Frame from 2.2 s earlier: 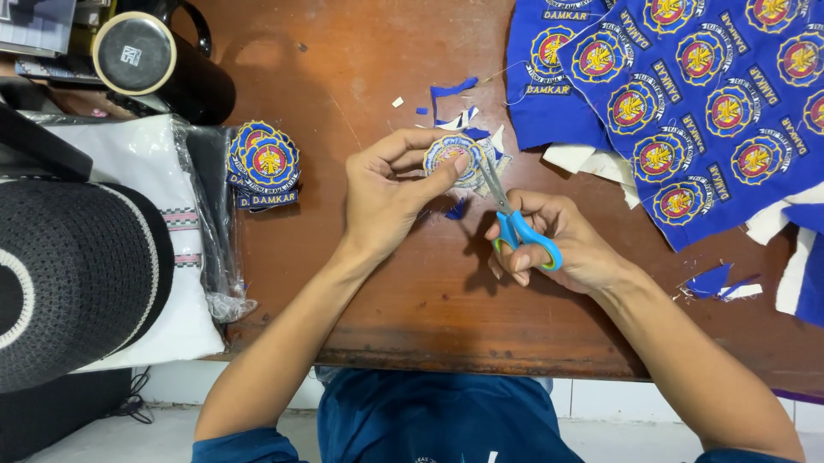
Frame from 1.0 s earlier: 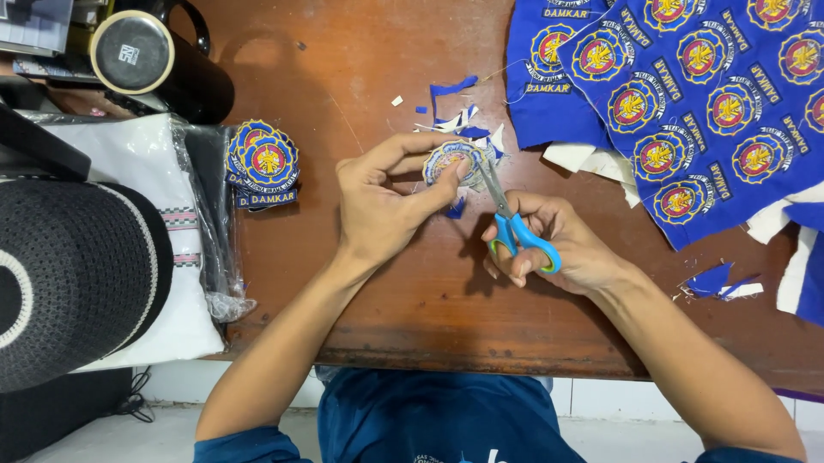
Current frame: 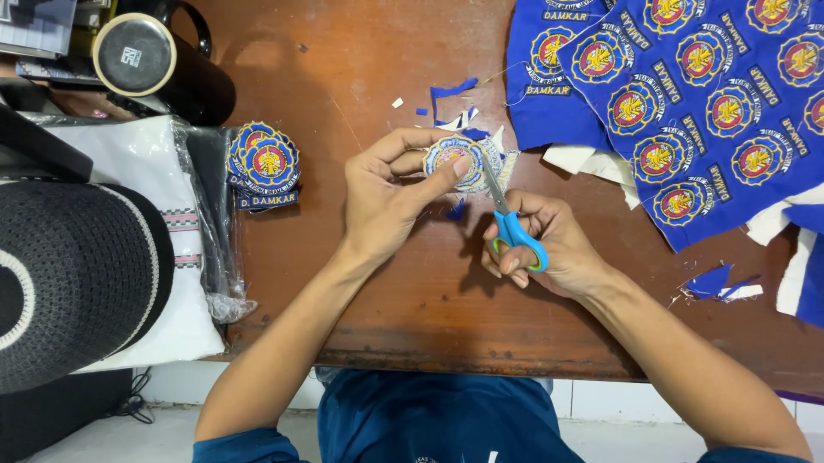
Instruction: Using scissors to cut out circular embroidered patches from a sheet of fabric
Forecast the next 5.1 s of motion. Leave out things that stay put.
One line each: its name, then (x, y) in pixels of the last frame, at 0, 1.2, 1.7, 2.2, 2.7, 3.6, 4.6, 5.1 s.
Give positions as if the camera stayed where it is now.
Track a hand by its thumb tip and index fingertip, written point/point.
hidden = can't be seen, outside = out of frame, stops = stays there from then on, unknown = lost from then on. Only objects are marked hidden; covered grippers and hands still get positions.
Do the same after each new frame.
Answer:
blue-handled scissors: (503, 212) (571, 165) (555, 175) (561, 170) (565, 169) (547, 186) (524, 209) (560, 167)
round embroidered patch: (458, 165) (496, 166) (491, 166) (492, 171) (495, 177) (488, 167) (472, 154) (494, 166)
left hand: (467, 163)/(454, 137) (499, 174)/(502, 159) (501, 179)/(502, 177) (492, 178)/(492, 174) (494, 181)/(495, 170) (490, 185)/(496, 173) (469, 164)/(468, 141) (488, 173)/(487, 152)
right hand: (491, 269)/(490, 235) (522, 179)/(559, 165) (504, 192)/(547, 175) (512, 187)/(550, 170) (516, 184)/(552, 168) (511, 193)/(548, 174) (510, 260)/(525, 226) (514, 187)/(559, 162)

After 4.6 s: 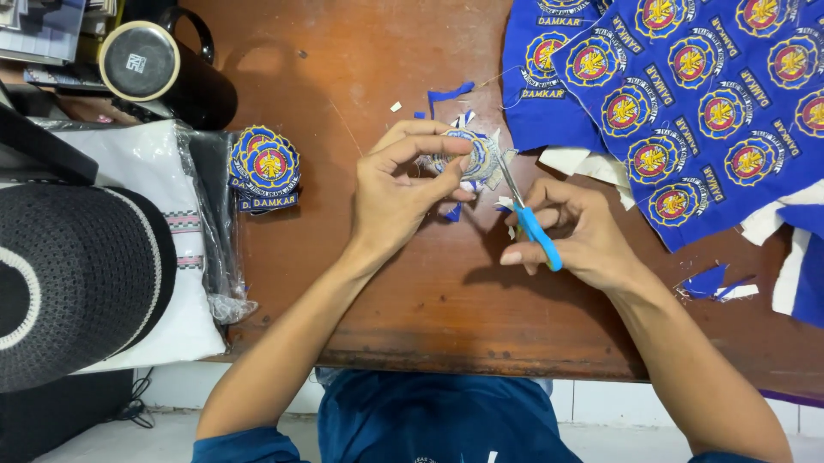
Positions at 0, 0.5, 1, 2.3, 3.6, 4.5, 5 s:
blue-handled scissors: (521, 210) (556, 168) (521, 188) (523, 225) (517, 215) (582, 161) (589, 152)
round embroidered patch: (469, 156) (491, 167) (486, 161) (467, 144) (472, 149) (479, 161) (508, 160)
left hand: (466, 165)/(465, 142) (484, 174)/(484, 153) (502, 187)/(488, 164) (471, 167)/(467, 153) (473, 168)/(467, 163) (477, 181)/(475, 167) (445, 172)/(439, 181)
right hand: (508, 260)/(522, 226) (510, 188)/(555, 163) (523, 185)/(541, 174) (513, 283)/(526, 249) (507, 261)/(515, 242) (525, 185)/(569, 163) (537, 175)/(580, 155)

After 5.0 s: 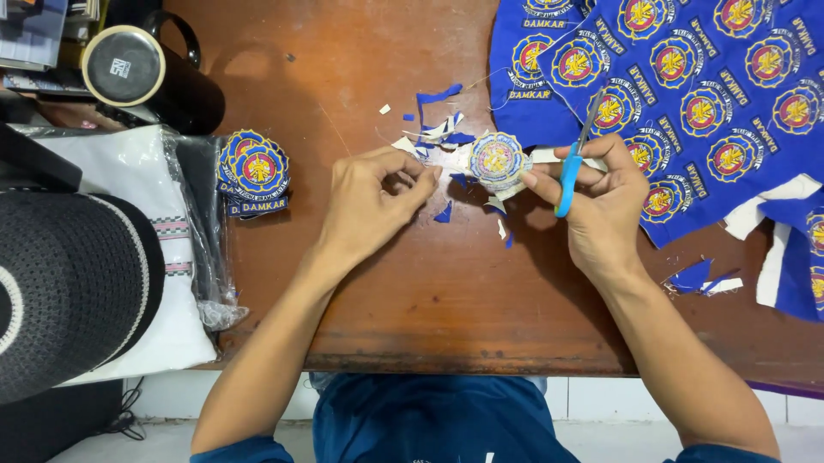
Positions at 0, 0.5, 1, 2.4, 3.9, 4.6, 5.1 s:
blue-handled scissors: (575, 152) (534, 174) (498, 191) (495, 194) (531, 173) (541, 169) (565, 157)
round embroidered patch: (497, 161) (466, 176) (443, 166) (441, 169) (466, 155) (468, 156) (478, 166)
left hand: (435, 174)/(429, 183) (474, 178)/(467, 175) (448, 169)/(435, 178) (444, 163)/(441, 175) (449, 169)/(443, 137) (449, 167)/(443, 133) (458, 174)/(457, 140)
right hand: (525, 175)/(567, 155) (487, 202)/(526, 174) (523, 214)/(514, 183) (522, 207)/(514, 194) (528, 189)/(539, 170) (508, 181)/(542, 164) (514, 172)/(546, 152)

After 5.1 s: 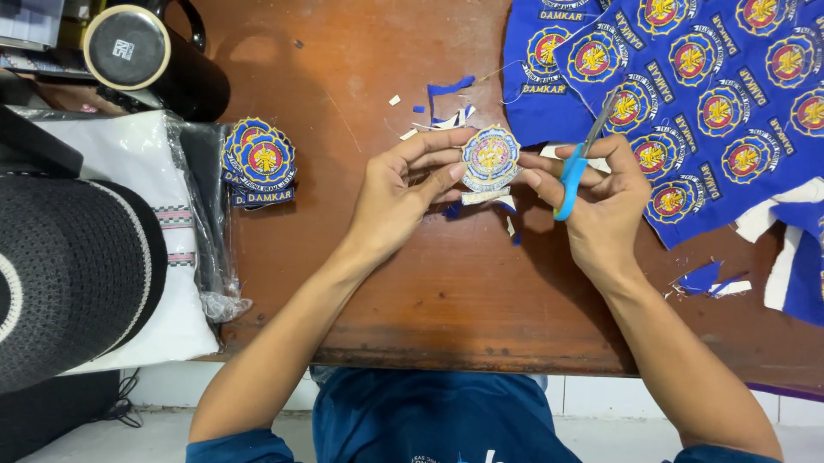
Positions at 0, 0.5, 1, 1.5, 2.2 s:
blue-handled scissors: (581, 153) (533, 178) (537, 170) (558, 165) (573, 147)
round embroidered patch: (491, 161) (473, 196) (474, 197) (475, 168) (497, 164)
left hand: (470, 168)/(469, 134) (497, 187)/(493, 174) (457, 141)/(471, 170) (463, 152)/(459, 142) (455, 150)/(464, 143)
right hand: (527, 168)/(561, 148) (496, 197)/(529, 170) (500, 198)/(529, 174) (510, 178)/(551, 157) (520, 170)/(551, 154)

